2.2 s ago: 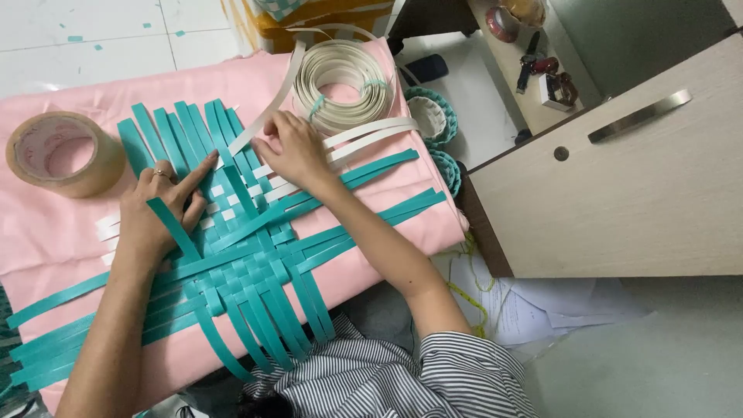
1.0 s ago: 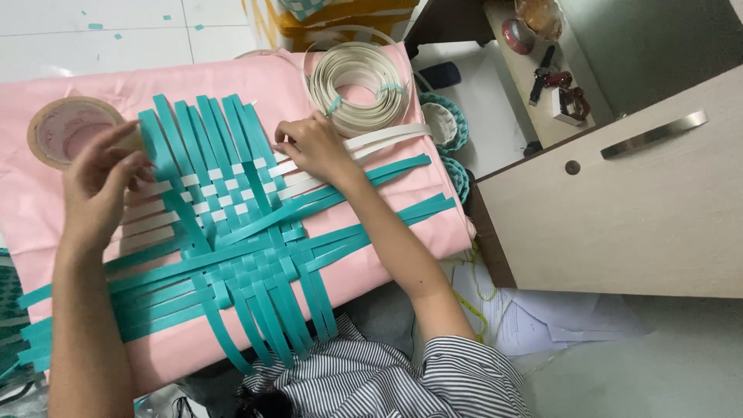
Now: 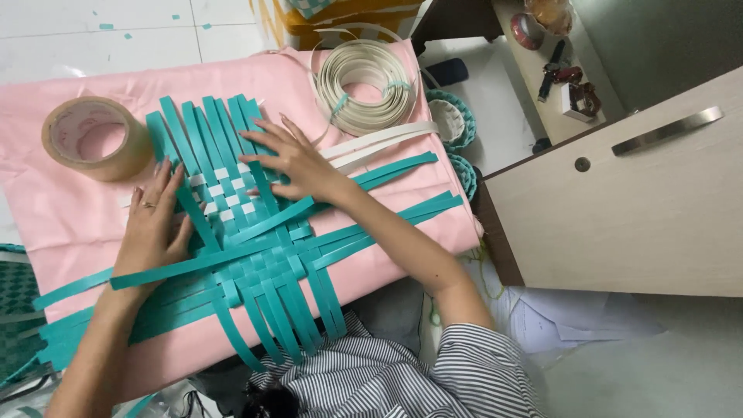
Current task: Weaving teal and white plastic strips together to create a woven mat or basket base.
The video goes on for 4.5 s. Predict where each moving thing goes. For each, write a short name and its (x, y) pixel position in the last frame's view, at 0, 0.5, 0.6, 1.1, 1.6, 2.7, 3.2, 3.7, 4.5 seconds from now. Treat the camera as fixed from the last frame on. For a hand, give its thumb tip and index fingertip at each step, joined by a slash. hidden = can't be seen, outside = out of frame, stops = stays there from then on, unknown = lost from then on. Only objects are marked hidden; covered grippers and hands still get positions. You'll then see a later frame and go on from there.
left hand: (189, 219)/(184, 167) (189, 227)/(175, 194) (188, 228)/(176, 196) (189, 250)/(181, 202) (184, 257)/(184, 220) (178, 271)/(175, 226) (196, 266)/(178, 226) (221, 271)/(202, 218) (238, 278)/(176, 191)
right hand: (269, 185)/(240, 162) (254, 192)/(248, 179) (257, 187)/(279, 193) (287, 214)/(261, 186) (278, 213)/(284, 209) (282, 224)/(274, 210) (276, 218)/(257, 203) (278, 220)/(259, 199) (274, 221)/(263, 204)

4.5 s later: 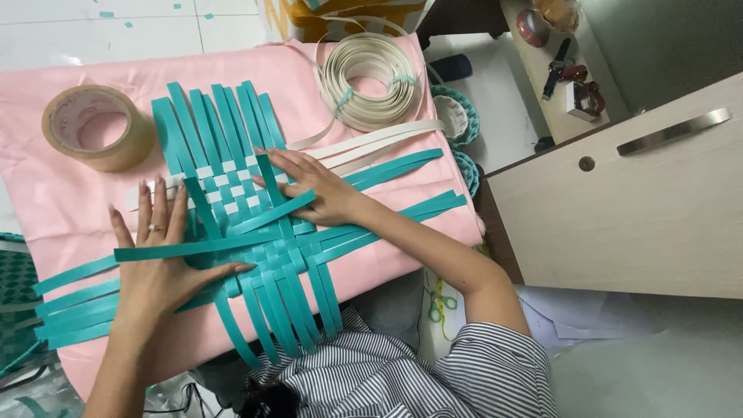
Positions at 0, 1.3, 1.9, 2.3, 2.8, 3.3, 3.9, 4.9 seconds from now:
white plastic strip: (271, 154) (271, 154) (269, 154) (269, 154) (269, 151) (266, 154) (266, 161) (288, 164)
left hand: (243, 272)/(182, 183) (245, 272)/(218, 189) (253, 271)/(205, 162) (251, 268)/(194, 176) (253, 265)/(195, 184) (251, 265)/(183, 165) (252, 263)/(195, 168) (252, 266)/(197, 166)
right hand: (279, 215)/(268, 198) (279, 213)/(257, 190) (270, 210)/(265, 173) (272, 210)/(264, 174) (269, 208)/(267, 190) (252, 206)/(244, 149) (267, 166)/(249, 147) (293, 147)/(309, 149)

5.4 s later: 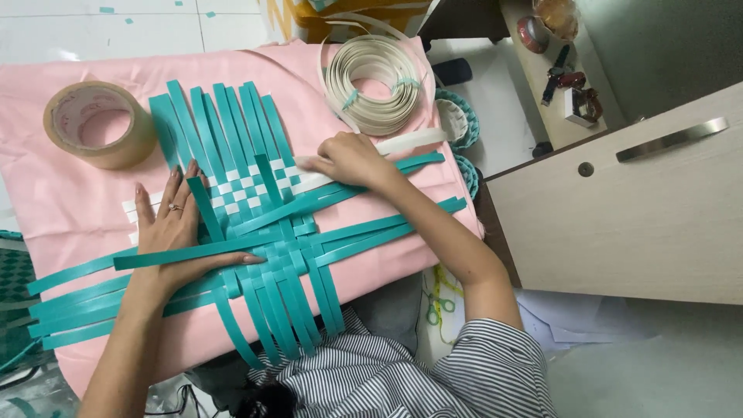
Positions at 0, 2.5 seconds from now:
left hand: (255, 264)/(200, 166) (156, 234)/(58, 201)
right hand: (299, 164)/(341, 169) outside

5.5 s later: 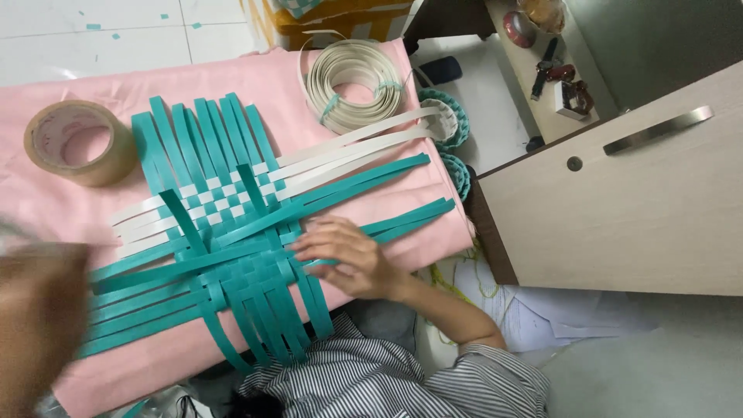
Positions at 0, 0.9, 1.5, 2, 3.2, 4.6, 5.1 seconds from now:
white plastic strip: (14, 230) (601, 131) (270, 101) (256, 148) (267, 148) (273, 144) (272, 142)
left hand: (138, 280)/(138, 268) (167, 190)/(149, 161) (167, 180)/(134, 168) (152, 204)/(136, 176) (155, 194)/(131, 165) (155, 181)/(145, 172) (86, 163)/(84, 169)
right hand: (311, 269)/(302, 256) (627, 103)/(621, 88) (249, 100)/(241, 91) (199, 168)/(205, 171) (204, 156)/(223, 169) (201, 170)/(224, 169) (200, 170)/(223, 170)

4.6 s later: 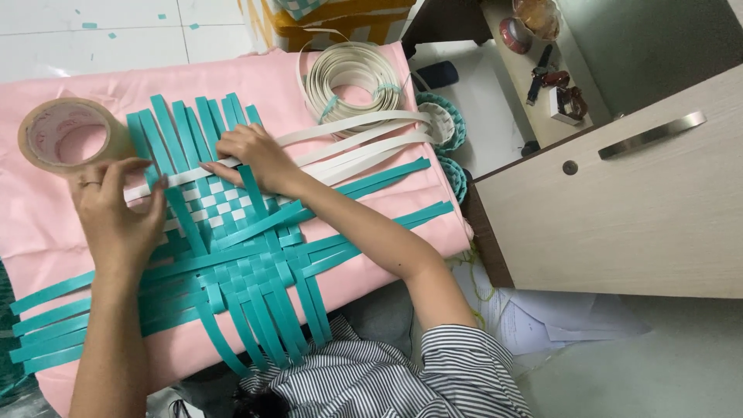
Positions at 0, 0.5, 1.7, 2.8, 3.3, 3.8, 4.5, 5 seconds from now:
white plastic strip: (279, 142) (278, 140) (277, 142) (270, 149) (259, 100) (258, 108) (254, 112) (254, 113)
left hand: (161, 177)/(151, 167) (93, 157)/(90, 163) (115, 172)/(120, 163) (203, 192)/(190, 166) (161, 173)/(159, 174) (157, 166)/(156, 173) (147, 165)/(152, 174) (149, 164)/(153, 172)
right hand: (207, 167)/(229, 166) (206, 167)/(228, 167) (205, 168)/(228, 167) (189, 166)/(205, 161) (184, 192)/(175, 167) (184, 184)/(165, 143) (177, 187)/(160, 152) (176, 187)/(168, 142)

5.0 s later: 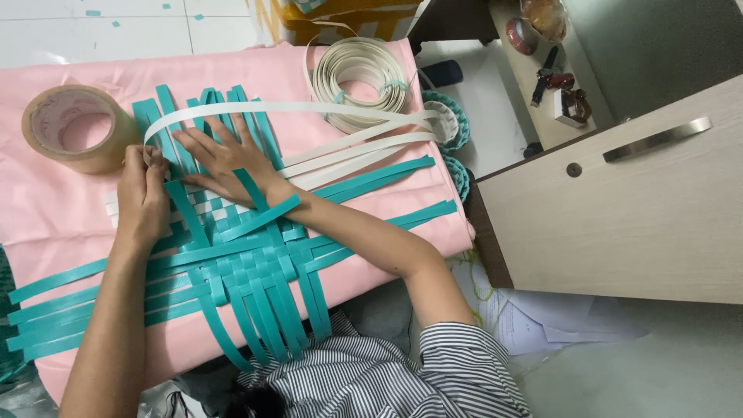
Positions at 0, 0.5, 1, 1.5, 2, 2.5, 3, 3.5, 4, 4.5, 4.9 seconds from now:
white plastic strip: (261, 107) (264, 109) (265, 88) (289, 139) (289, 147) (287, 142) (288, 118) (290, 106) stops
left hand: (154, 155)/(159, 164) (155, 156)/(158, 166) (173, 156)/(166, 154) (160, 159)/(172, 149) (177, 182)/(188, 148) (210, 188)/(206, 163) (204, 184)/(197, 168) (206, 178)/(194, 168) stops
right hand: (181, 180)/(174, 133) (185, 181)/(173, 131) (196, 182)/(178, 175) (198, 151)/(222, 145) (211, 163)/(220, 156) (210, 151)/(198, 141) (207, 186)/(203, 171) (212, 155)/(223, 91) (212, 155)/(204, 132) (198, 160)/(199, 108) (208, 159)/(213, 145)

